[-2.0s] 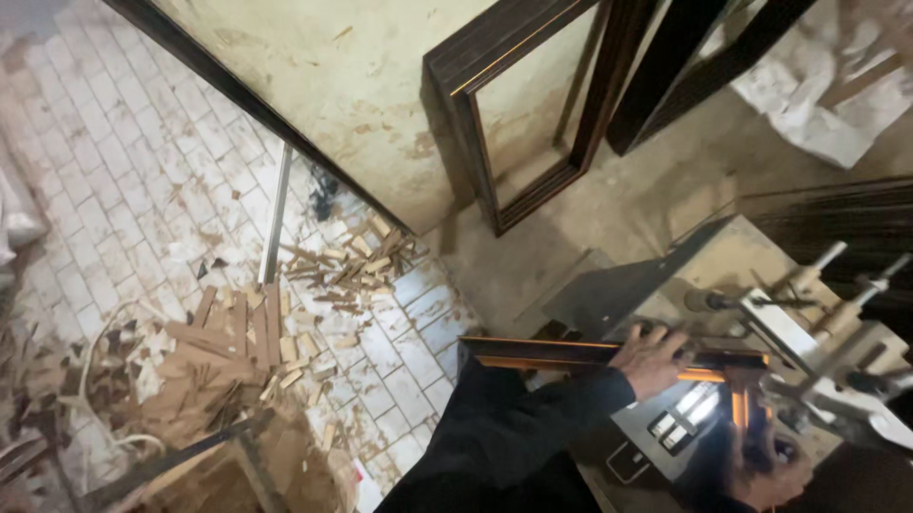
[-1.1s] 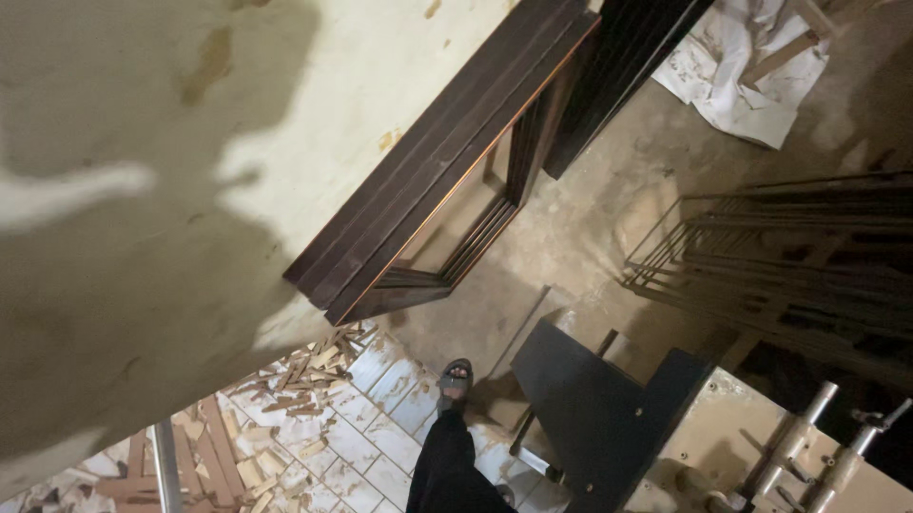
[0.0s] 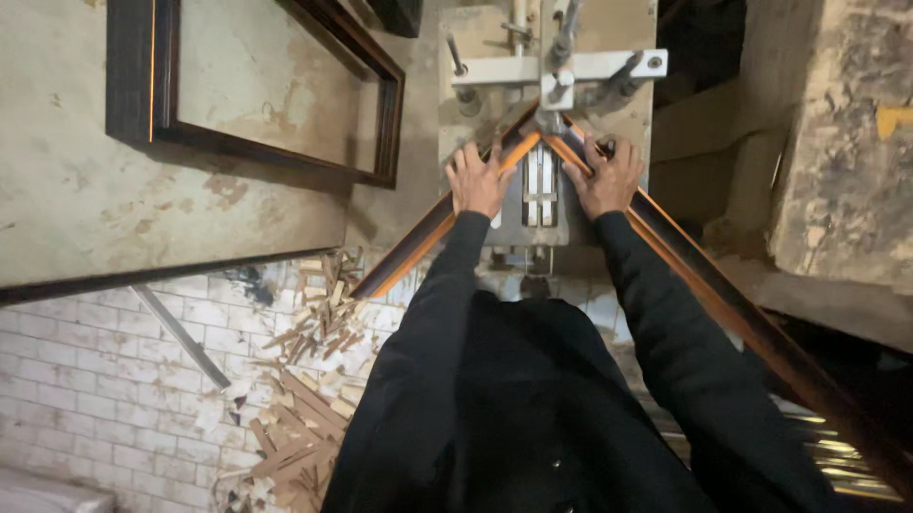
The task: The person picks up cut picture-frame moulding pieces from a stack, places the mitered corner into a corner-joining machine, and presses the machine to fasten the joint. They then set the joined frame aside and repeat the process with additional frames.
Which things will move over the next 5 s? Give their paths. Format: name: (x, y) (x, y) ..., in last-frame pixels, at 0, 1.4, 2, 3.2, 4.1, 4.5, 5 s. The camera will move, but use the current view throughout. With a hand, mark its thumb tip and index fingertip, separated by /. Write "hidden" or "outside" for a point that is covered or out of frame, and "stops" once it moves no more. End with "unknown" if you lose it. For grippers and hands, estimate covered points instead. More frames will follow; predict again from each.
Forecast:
short brown and orange frame moulding: (439, 219) (441, 234) (443, 237) (443, 234) (441, 210) (451, 204) (447, 205)
long brown and orange frame moulding: (725, 306) (715, 314) (717, 320) (727, 325) (736, 300) (733, 303) (713, 286)
left hand: (515, 169)/(498, 135) (517, 187)/(500, 151) (514, 193)/(500, 157) (517, 187)/(500, 153) (518, 165)/(499, 128) (459, 218)/(432, 195) (462, 218)/(432, 194)
right hand: (563, 162)/(584, 127) (569, 186)/(588, 158) (565, 187)/(584, 160) (567, 187)/(586, 151) (566, 157)/(586, 124) stops

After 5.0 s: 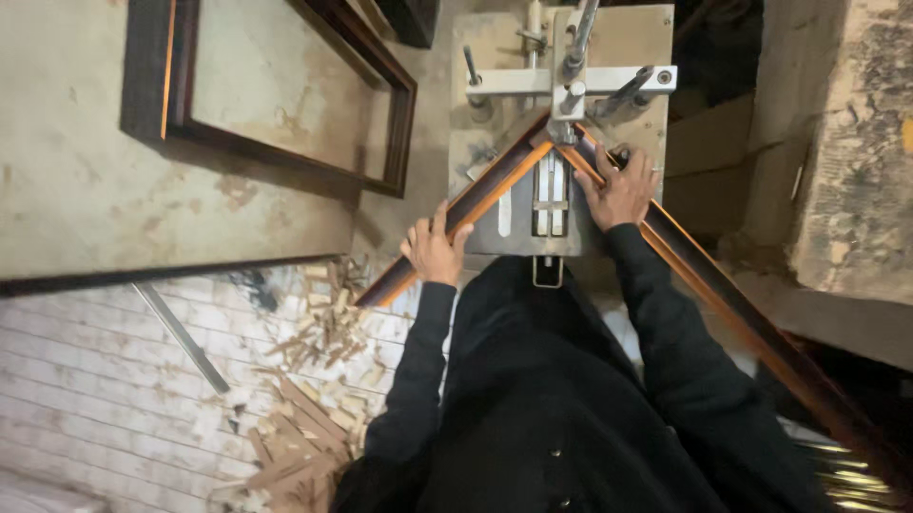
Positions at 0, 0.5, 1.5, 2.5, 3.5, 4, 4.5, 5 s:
short brown and orange frame moulding: (458, 212) (461, 214) (470, 195) (683, 427) hidden hidden hidden hidden
long brown and orange frame moulding: (730, 302) (743, 320) (754, 314) outside outside outside outside outside
left hand: (472, 225)/(443, 201) (474, 224)/(444, 199) (430, 265)/(403, 228) (708, 422)/(747, 430) (679, 386)/(694, 353) (654, 410)/(666, 373) (658, 412)/(671, 373) (664, 412)/(671, 372)
right hand: (574, 169)/(597, 137) (576, 171)/(599, 140) (722, 322)/(764, 282) outside outside outside outside outside

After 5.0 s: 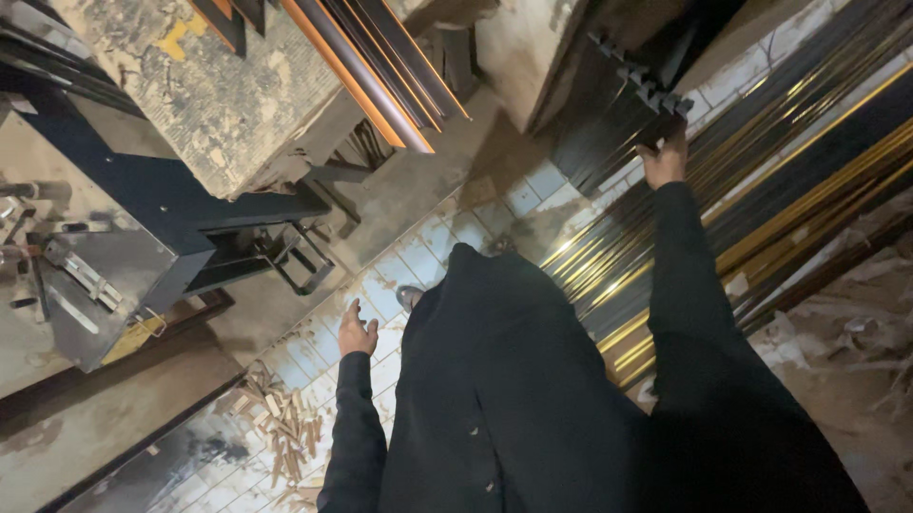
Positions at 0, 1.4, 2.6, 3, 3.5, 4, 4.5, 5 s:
short brown and orange frame moulding: (217, 21) outside outside outside (16, 131) outside (36, 388) (110, 345)
long brown and orange frame moulding: (340, 68) outside outside outside outside (244, 17) (228, 101) (358, 215)
left hand: (380, 311)/(356, 282) outside outside outside (225, 205)/(194, 200) (192, 407)/(139, 431) (198, 418)/(162, 435) (175, 391)/(129, 392)
right hand: (621, 131)/(666, 84) (414, 141)/(429, 105) (450, 173)/(448, 137) (433, 158)/(450, 110) (465, 186)/(467, 141) (288, 140)/(272, 89) (247, 194)/(200, 140) (313, 251)/(282, 211)

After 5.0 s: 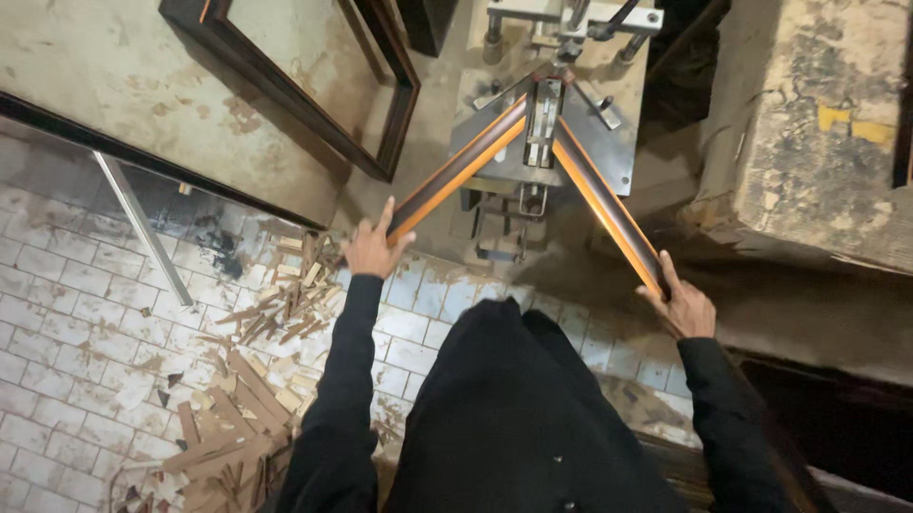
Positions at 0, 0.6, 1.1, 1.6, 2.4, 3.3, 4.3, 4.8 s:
short brown and orange frame moulding: (456, 168) (465, 142) (448, 160) (450, 161) (450, 161) (443, 185) stops
long brown and orange frame moulding: (675, 299) (696, 255) (702, 264) (701, 267) (703, 261) (692, 273) stops
left hand: (416, 237)/(391, 197) (437, 186)/(422, 146) (507, 140)/(504, 96) (525, 129)/(511, 93) (526, 128)/(511, 96) (518, 150)/(504, 121) stops
right hand: (641, 290)/(669, 248) (639, 221)/(661, 180) (573, 133)/(587, 100) (570, 137)/(591, 102) (563, 127)/(587, 101) (562, 155)/(584, 129) stops

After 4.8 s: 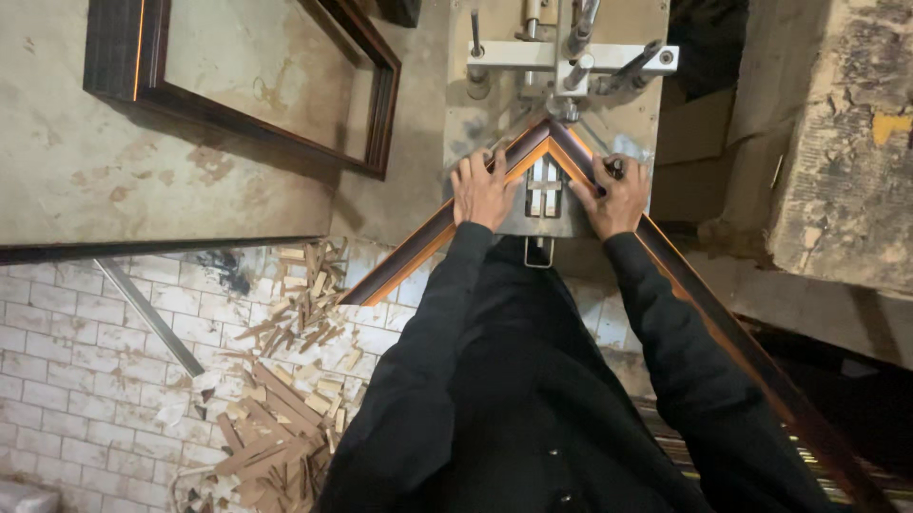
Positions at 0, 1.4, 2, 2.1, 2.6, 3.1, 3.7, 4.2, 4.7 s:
short brown and orange frame moulding: (439, 228) (445, 218) (445, 190) (444, 192) (448, 188) (452, 190) (453, 189) (451, 200) (451, 182)
long brown and orange frame moulding: (720, 321) (720, 316) (723, 290) (725, 289) (725, 302) (720, 295) (727, 304) (723, 306) (731, 289)
left hand: (519, 180)/(501, 149) (516, 172)/(500, 140) (523, 138)/(501, 106) (521, 140)/(500, 107) (466, 192)/(425, 162) (471, 199)/(433, 175) (474, 197)/(434, 173) (472, 203)/(432, 178) (435, 235)/(403, 183)
right hand: (570, 181)/(592, 152) (571, 176)/(595, 143) (565, 142)/(590, 105) (566, 141)/(590, 105) (570, 153)/(591, 122) (568, 157)/(589, 126) (568, 154)/(592, 125) (566, 158)/(592, 129) (690, 296)/(734, 247)

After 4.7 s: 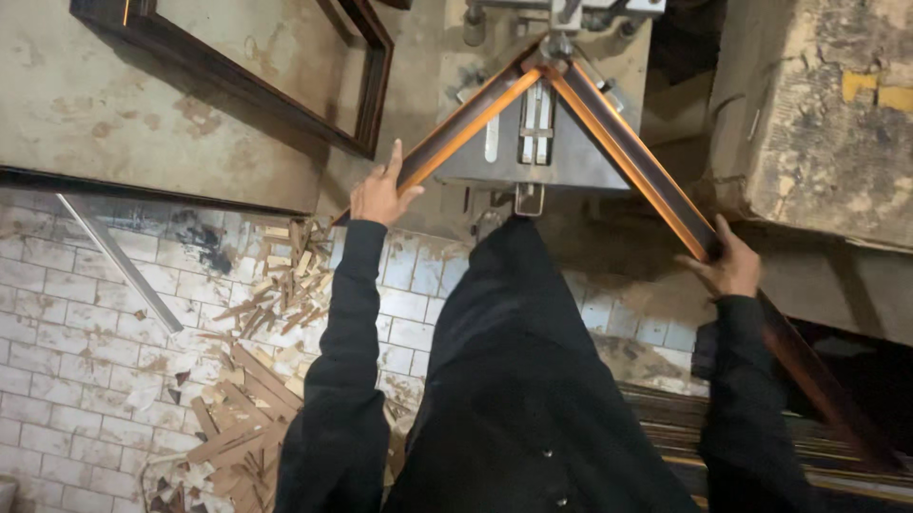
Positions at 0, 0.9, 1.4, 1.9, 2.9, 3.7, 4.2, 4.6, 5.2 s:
short brown and orange frame moulding: (445, 138) (627, 342) (727, 384) (663, 343) (635, 360) hidden hidden hidden hidden
long brown and orange frame moulding: (710, 249) outside outside (827, 489) outside (912, 495) (889, 467) (902, 463) (899, 461)
left hand: (428, 191)/(397, 138) (656, 327)/(659, 309) (762, 377)/(774, 359) (659, 413)/(670, 345) (632, 359)/(666, 356) (636, 332)/(656, 294) (624, 347)/(637, 306) (622, 355)/(625, 318) (643, 369)/(649, 324)

